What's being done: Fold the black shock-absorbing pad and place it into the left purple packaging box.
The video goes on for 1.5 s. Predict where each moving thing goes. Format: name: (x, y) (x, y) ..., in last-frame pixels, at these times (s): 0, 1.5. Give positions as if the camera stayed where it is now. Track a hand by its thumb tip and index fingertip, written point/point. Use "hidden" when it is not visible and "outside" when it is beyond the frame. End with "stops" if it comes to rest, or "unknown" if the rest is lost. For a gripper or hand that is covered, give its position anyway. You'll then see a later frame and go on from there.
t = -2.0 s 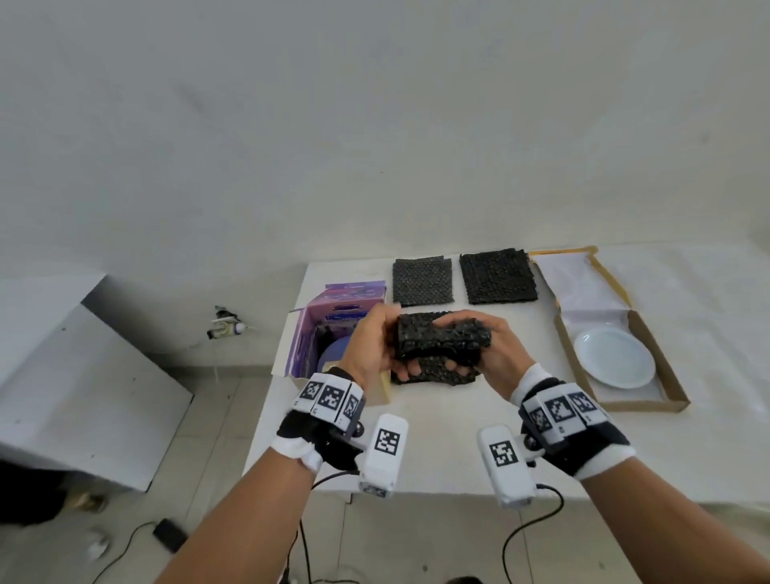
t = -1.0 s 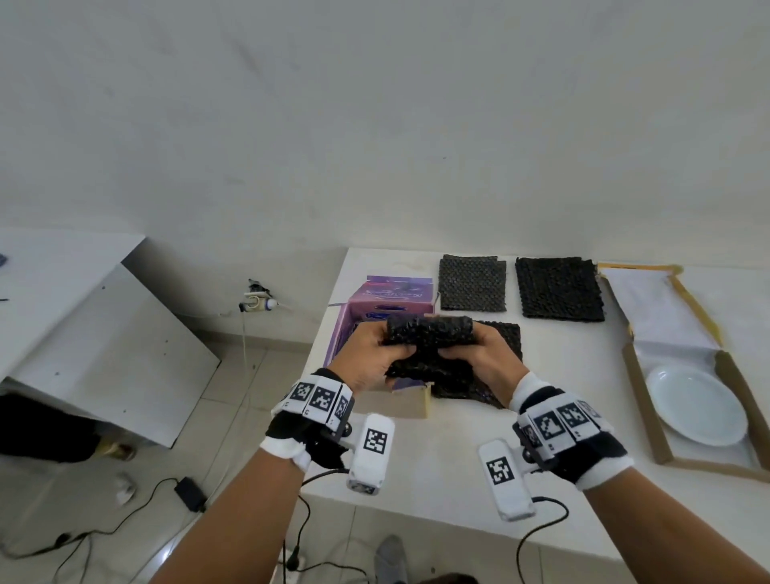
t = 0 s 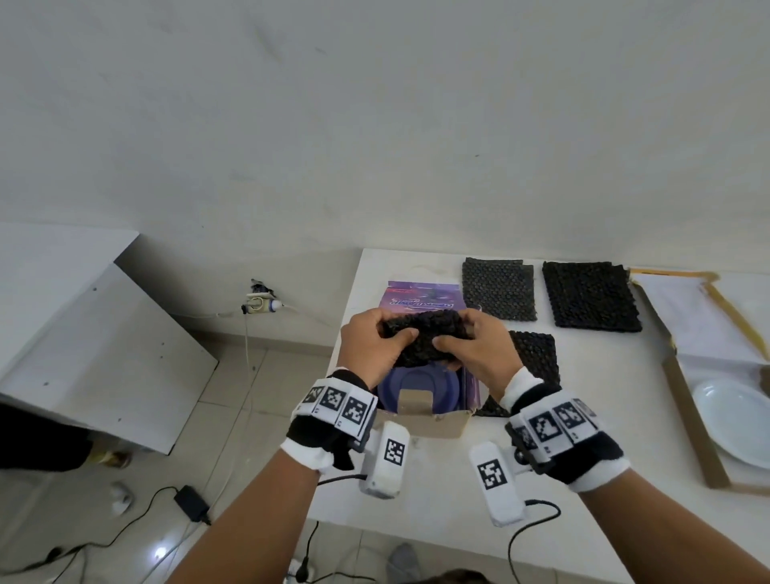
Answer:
folded black bubble pad: (423, 336) (432, 359)
left hand: (414, 327)/(404, 324) (429, 402)/(409, 380)
right hand: (434, 339)/(441, 327) (433, 363)/(434, 350)

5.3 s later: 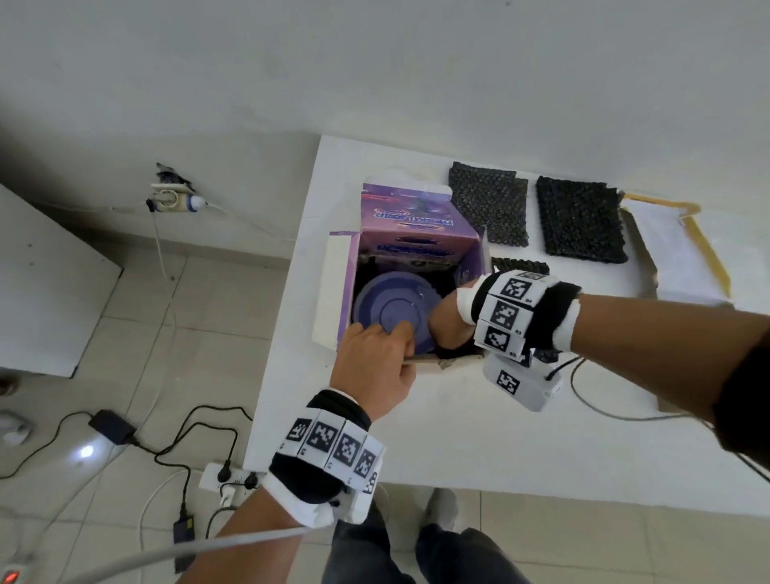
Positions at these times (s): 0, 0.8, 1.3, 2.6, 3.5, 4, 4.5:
black bubble pad: (522, 267) (522, 267) (523, 304) (665, 380) (473, 306) (451, 304) (428, 295)
left hand: (404, 374)/(401, 361) (563, 394)/(550, 406) (522, 325)/(489, 311) (654, 393)/(609, 356) (436, 285)/(421, 260) (416, 284)/(404, 271) (397, 276)/(372, 272)
right hand: (436, 341)/(435, 334) (601, 386)/(589, 375) (556, 324)/(563, 313) (704, 373)/(688, 355) (513, 286)/(515, 277) (493, 279)/(501, 272) (458, 285)/(486, 254)

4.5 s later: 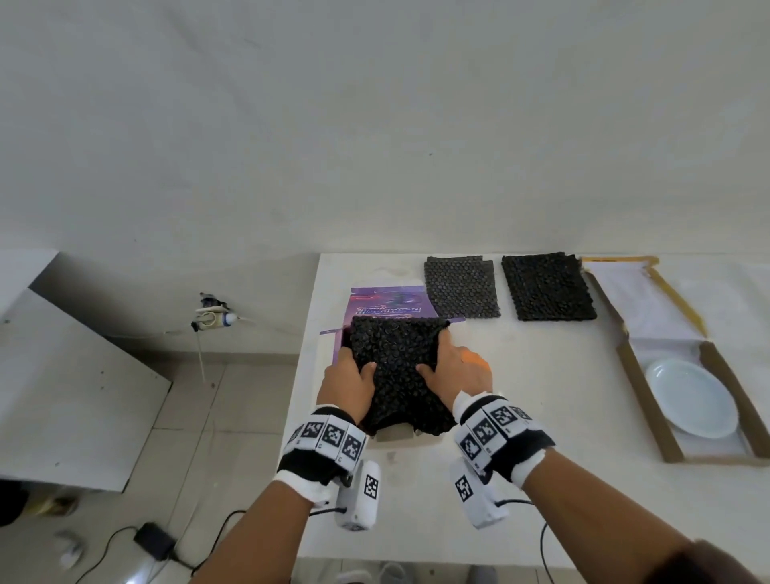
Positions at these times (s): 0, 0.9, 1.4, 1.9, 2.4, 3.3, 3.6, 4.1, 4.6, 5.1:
black bubble pad: (399, 372) (392, 381) (392, 378) (390, 379) (389, 382) (388, 377) (386, 380) (380, 386) stops
left hand: (371, 359)/(354, 359) (368, 386)/(363, 366) (378, 408)/(362, 390) (366, 396)/(363, 365) (364, 396)/(370, 354) (402, 402)/(375, 404) (399, 461)/(386, 431) (382, 486)/(376, 461) (516, 420)/(488, 368) (603, 376)/(580, 358)
right hand: (421, 361)/(443, 332) (420, 369)/(421, 345) (418, 405)/(426, 406) (417, 402)/(421, 383) (414, 389)/(414, 367) (401, 408)/(418, 379) (406, 412)/(428, 392) (412, 416)/(437, 420) (498, 390)/(491, 358) (618, 376)/(610, 357)

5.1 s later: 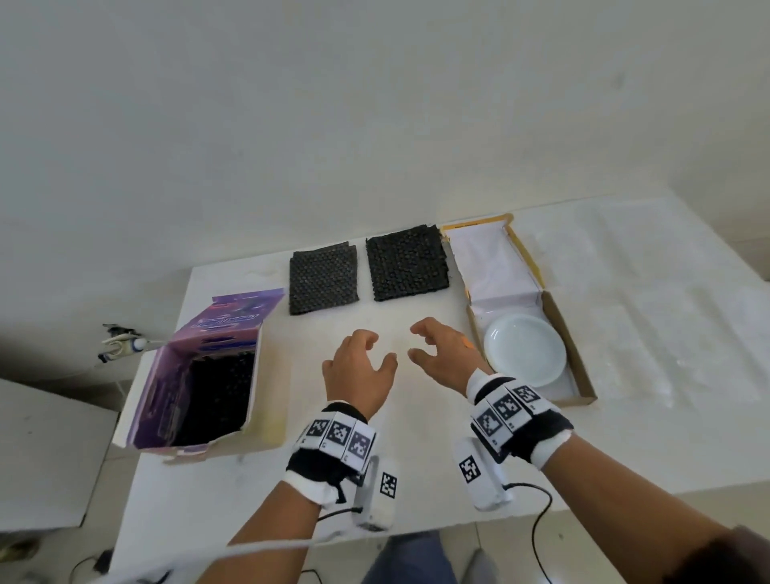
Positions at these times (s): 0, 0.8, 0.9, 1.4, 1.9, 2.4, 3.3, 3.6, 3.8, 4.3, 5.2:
black bubble pad: (407, 263) (407, 263) (407, 259) (410, 242) (424, 303) (307, 338) (201, 381) (208, 388) (213, 386) (222, 393) (229, 400)
left hand: (392, 350)/(376, 336) (392, 275)/(372, 262) (394, 275)/(370, 259) (399, 254)/(395, 251) (399, 328)/(394, 310) (261, 369)/(257, 347) (162, 393)/(160, 361) (172, 400)/(174, 377) (171, 403)/(170, 391) (193, 412)/(186, 368) (202, 412)/(213, 367)
right hand: (411, 348)/(412, 329) (404, 299)/(406, 284) (405, 300)/(407, 285) (422, 301)/(424, 284) (450, 312)/(466, 295) (333, 350)/(337, 334) (214, 376)/(223, 364) (223, 394)/(232, 386) (253, 435)/(243, 417) (225, 432)/(245, 362) (245, 377)/(251, 353)

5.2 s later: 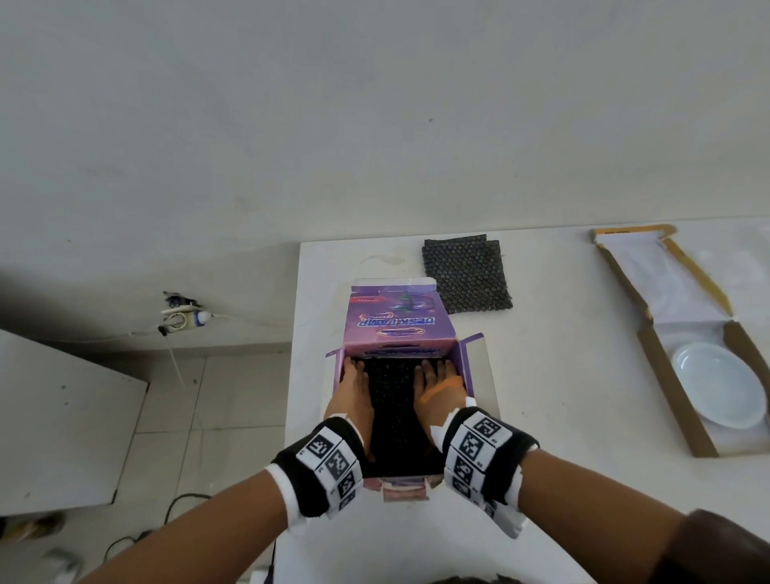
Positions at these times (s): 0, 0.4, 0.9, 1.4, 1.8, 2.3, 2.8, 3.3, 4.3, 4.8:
black bubble pad: (398, 414) (397, 414) (404, 417) (413, 421) (426, 404) (426, 404) (426, 404) (426, 404) (426, 404) hidden
dark grey bubble pad: (466, 273) (466, 273) (466, 273) (466, 273) (466, 273) (466, 273) (466, 273) (475, 282) (652, 373) (522, 405)

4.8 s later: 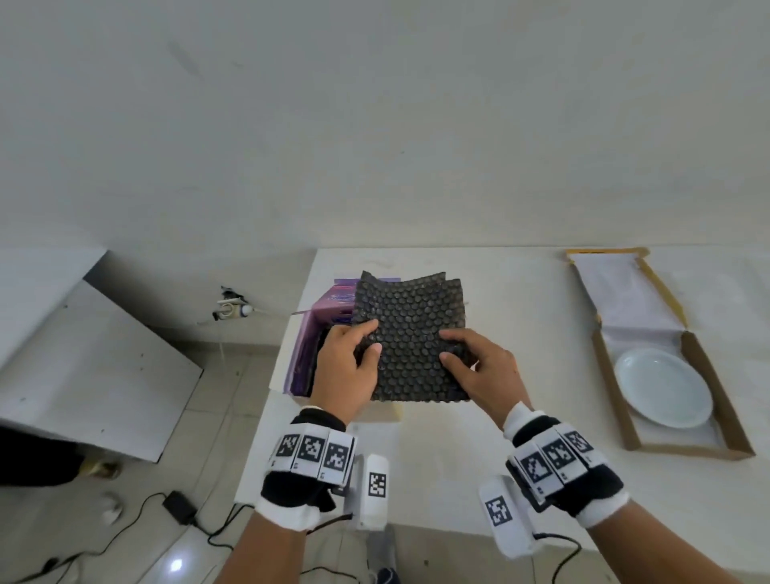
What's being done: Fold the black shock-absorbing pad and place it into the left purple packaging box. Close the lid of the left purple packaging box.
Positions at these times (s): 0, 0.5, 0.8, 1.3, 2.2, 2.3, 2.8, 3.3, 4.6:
dark grey bubble pad: (411, 337) (345, 343) (347, 349) (351, 356) (351, 363) (350, 363) (350, 361) (351, 365) (329, 348)
left hand: (376, 341)/(377, 317) (332, 357)/(326, 323) (331, 367)/(329, 348) (339, 378)/(338, 338) (333, 397)/(342, 337) (332, 397)/(343, 335) (331, 388)/(334, 342) (327, 370)/(336, 339) (274, 332)/(288, 338)
right hand: (442, 354)/(437, 331) (366, 357)/(372, 345) (384, 404)/(382, 387) (363, 387)/(373, 336) (365, 402)/(373, 341) (366, 396)/(374, 338) (374, 364)/(376, 338) (380, 359)/(379, 335) (396, 343)/(399, 359)

